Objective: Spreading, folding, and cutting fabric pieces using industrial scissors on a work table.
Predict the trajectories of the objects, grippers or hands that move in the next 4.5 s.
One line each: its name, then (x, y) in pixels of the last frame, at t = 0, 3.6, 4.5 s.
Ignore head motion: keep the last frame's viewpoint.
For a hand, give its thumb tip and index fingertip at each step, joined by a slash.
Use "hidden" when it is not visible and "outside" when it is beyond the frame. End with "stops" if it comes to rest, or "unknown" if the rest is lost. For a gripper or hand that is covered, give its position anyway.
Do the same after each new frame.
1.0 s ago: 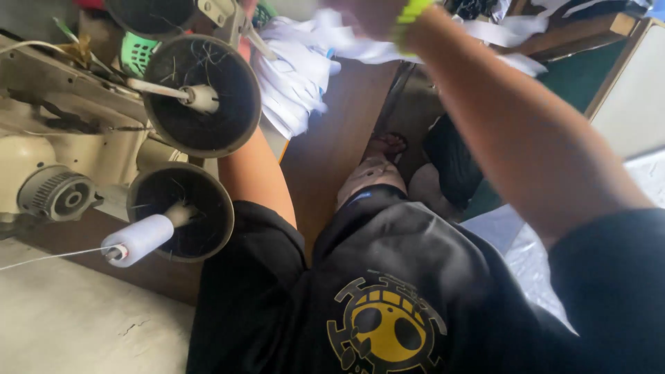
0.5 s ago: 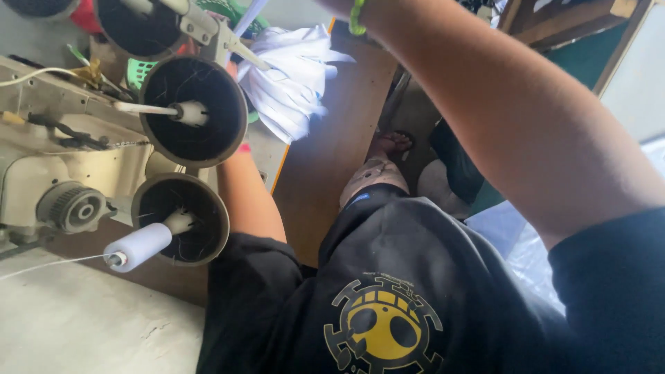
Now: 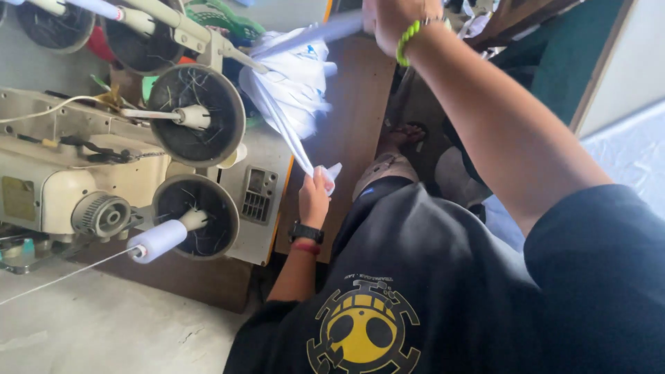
pale blue striped fabric panel: hidden outside (621, 239)
left hand: (319, 170)/(319, 173) outside outside
right hand: (372, 21)/(375, 2) outside/(483, 373) outside

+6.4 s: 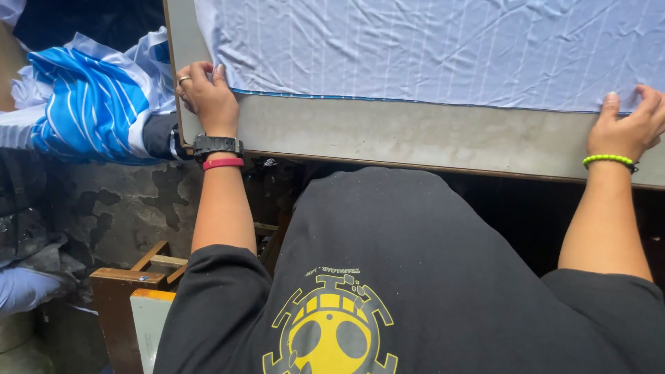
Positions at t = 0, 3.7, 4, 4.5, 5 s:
pale blue striped fabric panel: (431, 47) (478, 18) (458, 11) (478, 14) (481, 67)
left hand: (215, 67)/(210, 69) outside outside outside (201, 62)/(207, 66)

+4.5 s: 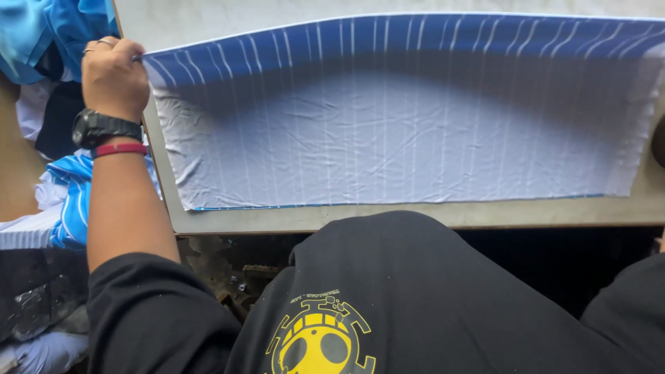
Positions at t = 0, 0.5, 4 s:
pale blue striped fabric panel: (405, 119) (409, 171) (412, 179)
left hand: (132, 63)/(142, 52) (171, 201)/(176, 203) (209, 231)/(206, 218)

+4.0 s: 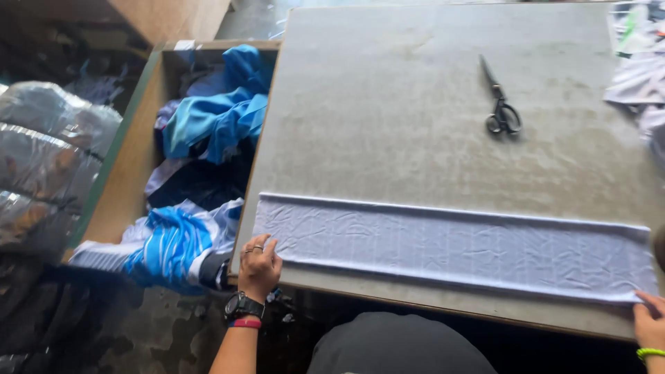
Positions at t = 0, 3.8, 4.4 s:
pale blue striped fabric panel: (449, 247) (445, 243) (436, 243)
dark metal wheel weight: (661, 249) (664, 242) outside
left hand: (273, 254)/(276, 241) (440, 279)/(439, 276) (442, 284)/(439, 274)
right hand: (639, 299)/(636, 284) outside outside

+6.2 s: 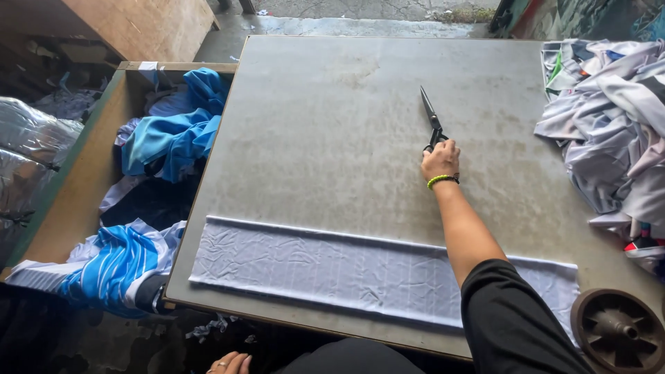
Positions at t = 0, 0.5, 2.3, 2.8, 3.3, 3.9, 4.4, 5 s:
pale blue striped fabric panel: (379, 275) (379, 275) (379, 275) (379, 275) (379, 275) (305, 288) stops
large black-handled scissors: (434, 125) (394, 155) (172, 329) (176, 333) (184, 341) (178, 315) (173, 305) (175, 319)
left hand: (249, 355)/(247, 353) (168, 288)/(169, 283) (179, 266)/(178, 264) unknown
right hand: (428, 152)/(440, 146) (399, 165)/(399, 167) (172, 373)/outside outside outside (171, 360)/(175, 363) (168, 349)/(171, 351) (166, 367)/(167, 371)

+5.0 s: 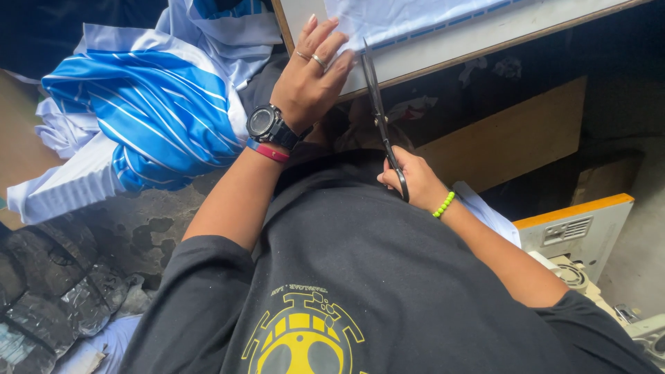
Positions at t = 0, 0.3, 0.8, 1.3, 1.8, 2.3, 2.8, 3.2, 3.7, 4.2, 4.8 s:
pale blue striped fabric panel: (416, 15) (412, 20) (416, 19) (414, 18) (420, 9) outside outside outside outside outside outside
large black-handled scissors: (382, 121) (380, 119) (377, 116) (373, 110) (368, 92) (362, 62) (359, 40) (358, 25) outside (418, 11) (442, 122)
narrow white fabric offcut: hidden hidden hidden hidden hidden hidden hidden hidden outside (323, 35) hidden
left hand: (346, 60)/(350, 58) (353, 61)/(351, 55) (349, 57)/(350, 54) (348, 57)/(351, 55) (347, 59)/(350, 55) (348, 59)/(351, 55) (348, 62)/(354, 51) (351, 65)/(353, 52) (352, 64)/(354, 50) (328, 111)/(335, 98) (378, 49)/(381, 43)
right hand: (382, 176)/(390, 178) (382, 175)/(389, 176) (377, 170)/(385, 171) (371, 163)/(384, 168) (367, 150)/(376, 155) (365, 129)/(376, 135) (359, 107)/(368, 113) (353, 94)/(364, 105) (346, 66)/(357, 77) (397, 96)/(397, 102) (434, 174)/(431, 179)

